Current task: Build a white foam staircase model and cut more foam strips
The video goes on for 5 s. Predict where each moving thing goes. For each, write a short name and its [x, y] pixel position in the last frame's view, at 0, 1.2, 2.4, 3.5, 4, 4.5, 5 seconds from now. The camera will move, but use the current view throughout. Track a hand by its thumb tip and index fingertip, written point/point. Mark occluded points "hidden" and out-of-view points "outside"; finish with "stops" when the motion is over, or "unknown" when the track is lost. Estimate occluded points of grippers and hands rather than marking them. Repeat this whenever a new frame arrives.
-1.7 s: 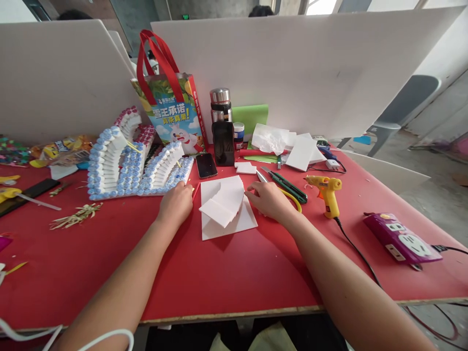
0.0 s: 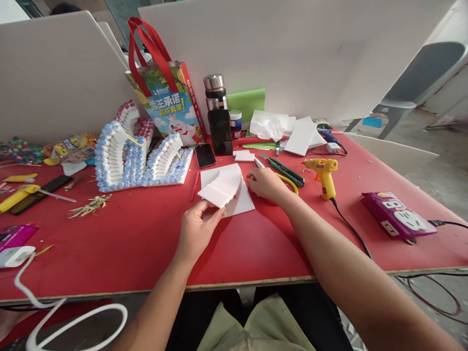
left hand: [225, 209]/[223, 205] [230, 205]/[224, 199] [231, 206]/[227, 201] [210, 207]/[204, 196] [212, 204]/[205, 192] [211, 204]/[205, 195] [210, 207]/[205, 200]
right hand: [252, 181]/[249, 181] [252, 181]/[249, 184] [251, 181]/[249, 184] [252, 179]/[252, 183] [250, 170]/[253, 181] [249, 181]/[252, 188] [247, 188]/[247, 188]

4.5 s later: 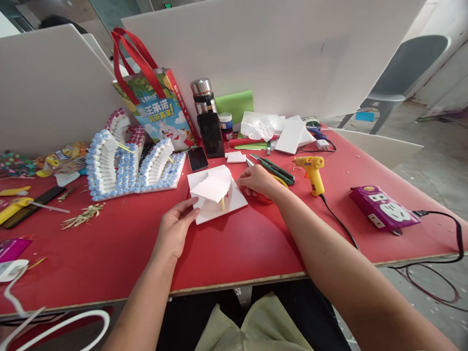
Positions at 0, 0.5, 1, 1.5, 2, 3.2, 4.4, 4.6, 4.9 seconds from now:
white foam staircase model on square base: [216, 191] [215, 192] [217, 190] [217, 190] [217, 190] [215, 186] [212, 168] [211, 174] [216, 178]
short pale yellow stick: [223, 204] [220, 207] [221, 208] [220, 208] [220, 206] hidden [218, 167] [217, 176] [218, 192]
left hand: [202, 208]/[197, 199] [201, 211]/[197, 203] [221, 205]/[214, 201] [220, 204]/[216, 200] [218, 212]/[211, 202] [199, 201]/[196, 191] [191, 175]/[196, 169] [193, 178]/[197, 172] [195, 182]/[198, 181]
right hand: [239, 183]/[243, 189] [238, 189]/[239, 189] [239, 189]/[239, 186] [239, 189]/[238, 186] [237, 186]/[239, 188] [235, 179]/[243, 185] [235, 164]/[241, 168] [232, 168]/[242, 175] [232, 178]/[240, 182]

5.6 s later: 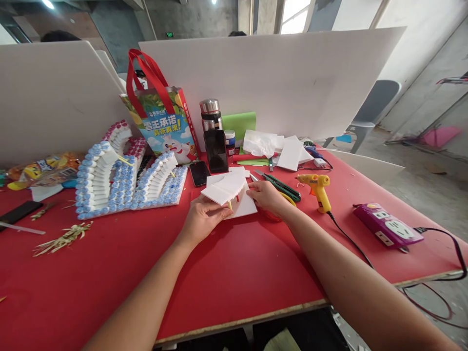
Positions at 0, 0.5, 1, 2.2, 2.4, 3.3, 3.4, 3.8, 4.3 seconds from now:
short pale yellow stick: [230, 206] [230, 205] hidden [233, 214] [233, 216] [257, 226] [260, 225] [252, 222] [261, 228]
yellow hot glue gun: [317, 187] [317, 187] [317, 187] [317, 187] [317, 187] [316, 185] [317, 185] [331, 179] [334, 213]
left hand: [231, 210]/[230, 207] [232, 210]/[232, 214] [235, 214]/[233, 212] [236, 218]/[235, 219] [236, 221]/[238, 219] [258, 234]/[261, 236] [260, 232]/[264, 235] [254, 225]/[258, 227] [259, 224]/[264, 227]
right hand: [246, 193]/[244, 195] [247, 194]/[244, 196] [249, 196]/[249, 195] [248, 195]/[246, 192] [249, 194]/[247, 193] [310, 194]/[324, 199] [307, 193]/[320, 199] [315, 188]/[314, 189] [319, 222]/[315, 233]

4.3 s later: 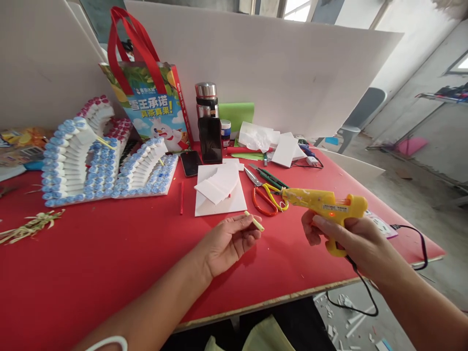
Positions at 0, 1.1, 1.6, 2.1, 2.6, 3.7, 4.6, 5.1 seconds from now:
short pale yellow stick: [254, 221] [251, 215] [251, 215] [251, 210] [257, 212] [258, 213] [256, 215] [263, 217]
yellow hot glue gun: [329, 209] [313, 231] [314, 230] [341, 221] [332, 227] [327, 225] [335, 226] hidden
left hand: [253, 218]/[258, 221] [246, 214]/[248, 214] [246, 214]/[248, 214] [255, 213]/[259, 219] [256, 219]/[266, 214] [254, 221]/[262, 218] [259, 219]/[262, 221] [260, 214]/[261, 215]
right hand: [314, 217]/[308, 227] [299, 247]/[301, 253] [301, 248]/[305, 254] [320, 237]/[312, 239] [313, 244]/[316, 252] [311, 245]/[319, 255] [315, 243]/[323, 256] unknown

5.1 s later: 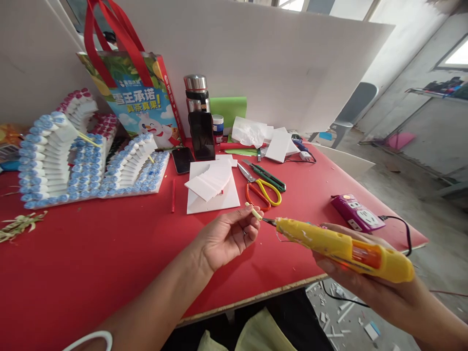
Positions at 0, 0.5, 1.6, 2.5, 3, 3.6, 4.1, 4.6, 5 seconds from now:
short pale yellow stick: [254, 213] [253, 213] [252, 211] [240, 212] [236, 209] [230, 204] [227, 210] [219, 206] [221, 203]
yellow hot glue gun: hidden hidden [326, 234] [310, 179] stops
left hand: [251, 210]/[252, 211] [248, 210]/[248, 210] [247, 209]/[249, 209] [244, 211]/[245, 217] [239, 211]/[242, 214] [233, 205]/[234, 202] [234, 208]/[232, 211] [225, 203]/[220, 205] [228, 200]/[223, 201]

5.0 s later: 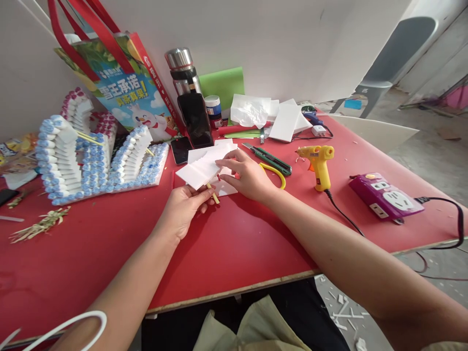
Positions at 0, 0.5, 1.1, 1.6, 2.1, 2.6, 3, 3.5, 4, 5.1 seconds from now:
left hand: [219, 190]/[216, 191] [220, 195]/[217, 198] [216, 193]/[215, 190] [217, 190]/[216, 190] [217, 189]/[214, 187] [214, 188]/[212, 184] [212, 186]/[210, 181] [212, 187]/[209, 181] [210, 187]/[208, 184] [208, 189]/[207, 183]

